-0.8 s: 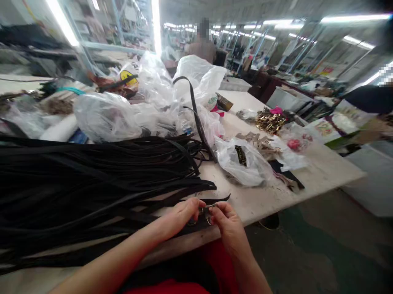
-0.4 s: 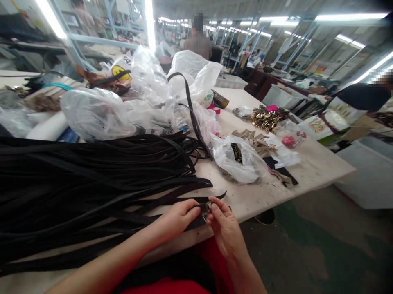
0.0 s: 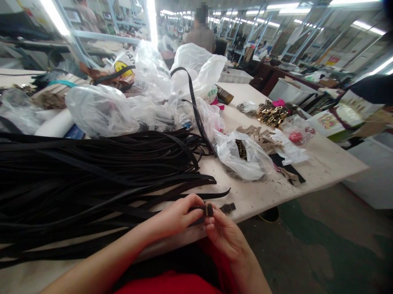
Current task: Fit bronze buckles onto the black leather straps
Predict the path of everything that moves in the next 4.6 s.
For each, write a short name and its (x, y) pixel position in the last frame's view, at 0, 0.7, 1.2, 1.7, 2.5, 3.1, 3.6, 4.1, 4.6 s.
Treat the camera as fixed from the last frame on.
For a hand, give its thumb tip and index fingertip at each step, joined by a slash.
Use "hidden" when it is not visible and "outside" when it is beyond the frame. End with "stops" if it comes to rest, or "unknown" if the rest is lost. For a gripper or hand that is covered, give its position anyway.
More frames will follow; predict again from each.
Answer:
black leather strap with bronze buckle: (204, 211) (200, 203) stops
black leather strap with bronze buckle: hidden (196, 213) (203, 216) (198, 214) (195, 212) (194, 209) (204, 211) (204, 214) (200, 214)
left hand: (202, 212)/(204, 212) (188, 216)/(197, 215) (201, 220)/(209, 212) (195, 211)/(198, 211) (192, 210)/(194, 215) (194, 214)/(197, 209) (199, 219)/(203, 205) (206, 224)/(207, 208) (196, 219)/(197, 211)
right hand: (211, 210)/(207, 204) (211, 211)/(210, 206) (198, 214)/(200, 211) (194, 213)/(196, 215) (196, 210)/(197, 216) (201, 212)/(199, 215) (211, 209)/(211, 203) (211, 212)/(210, 205) (208, 211)/(209, 206)

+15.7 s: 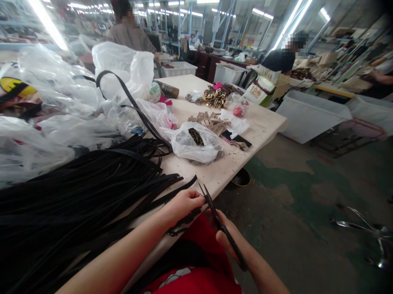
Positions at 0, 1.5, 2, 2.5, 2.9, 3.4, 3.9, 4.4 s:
black leather strap with bronze buckle: (203, 198) (204, 201) (203, 199) (203, 200) (202, 200) (202, 201) (205, 200) (168, 207)
left hand: (207, 199)/(202, 204) (206, 204)/(204, 208) (206, 204)/(204, 207) (206, 207)/(205, 210) (205, 205)/(203, 208) (205, 206)/(203, 208) (206, 201)/(204, 207) (159, 202)/(158, 206)
right hand: (208, 228)/(204, 211) (210, 228)/(206, 212) (209, 223)/(206, 217) (209, 226)/(205, 214) (207, 223)/(204, 214) (207, 222)/(203, 213) (213, 222)/(207, 212) (217, 218)/(210, 214)

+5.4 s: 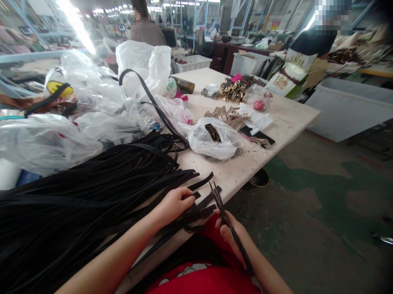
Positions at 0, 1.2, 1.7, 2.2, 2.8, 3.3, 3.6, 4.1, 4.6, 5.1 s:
black-handled scissors: (224, 217) (214, 216) (216, 219) (216, 221) (216, 219) (216, 221) (215, 220) (216, 222) (219, 220) (222, 219)
black leather strap with bronze buckle: (203, 212) (201, 214) (202, 215) (204, 214) (204, 216) (206, 217) (206, 217) (208, 219) (207, 216) (203, 214)
left hand: (195, 198)/(195, 199) (203, 199)/(202, 206) (205, 206)/(208, 209) (206, 208)/(209, 211) (208, 211)/(210, 216) (210, 213)/(212, 217) (210, 215)/(213, 219) (211, 218)/(214, 221) (209, 212)/(206, 220) (198, 198)/(201, 200)
right hand: (221, 226)/(216, 213) (207, 223)/(205, 211) (207, 233)/(207, 212) (208, 231)/(207, 215) (208, 232)/(207, 214) (208, 230)/(206, 213) (209, 232)/(207, 213) (208, 236)/(207, 212) unknown

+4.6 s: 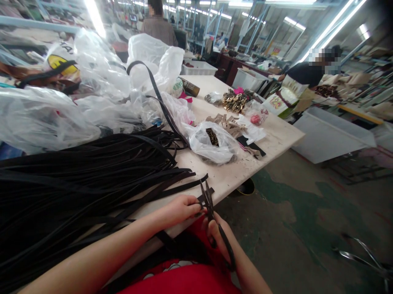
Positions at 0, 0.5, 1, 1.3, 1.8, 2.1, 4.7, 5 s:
black-handled scissors: (212, 218) (215, 216) (227, 211) (226, 210) (225, 212) (232, 214) (200, 95) (198, 102)
left hand: (204, 209)/(199, 217) (194, 195)/(195, 197) (157, 232)/(159, 228) (163, 228)/(167, 226) (165, 211)/(170, 199) (164, 205)/(168, 199) unknown

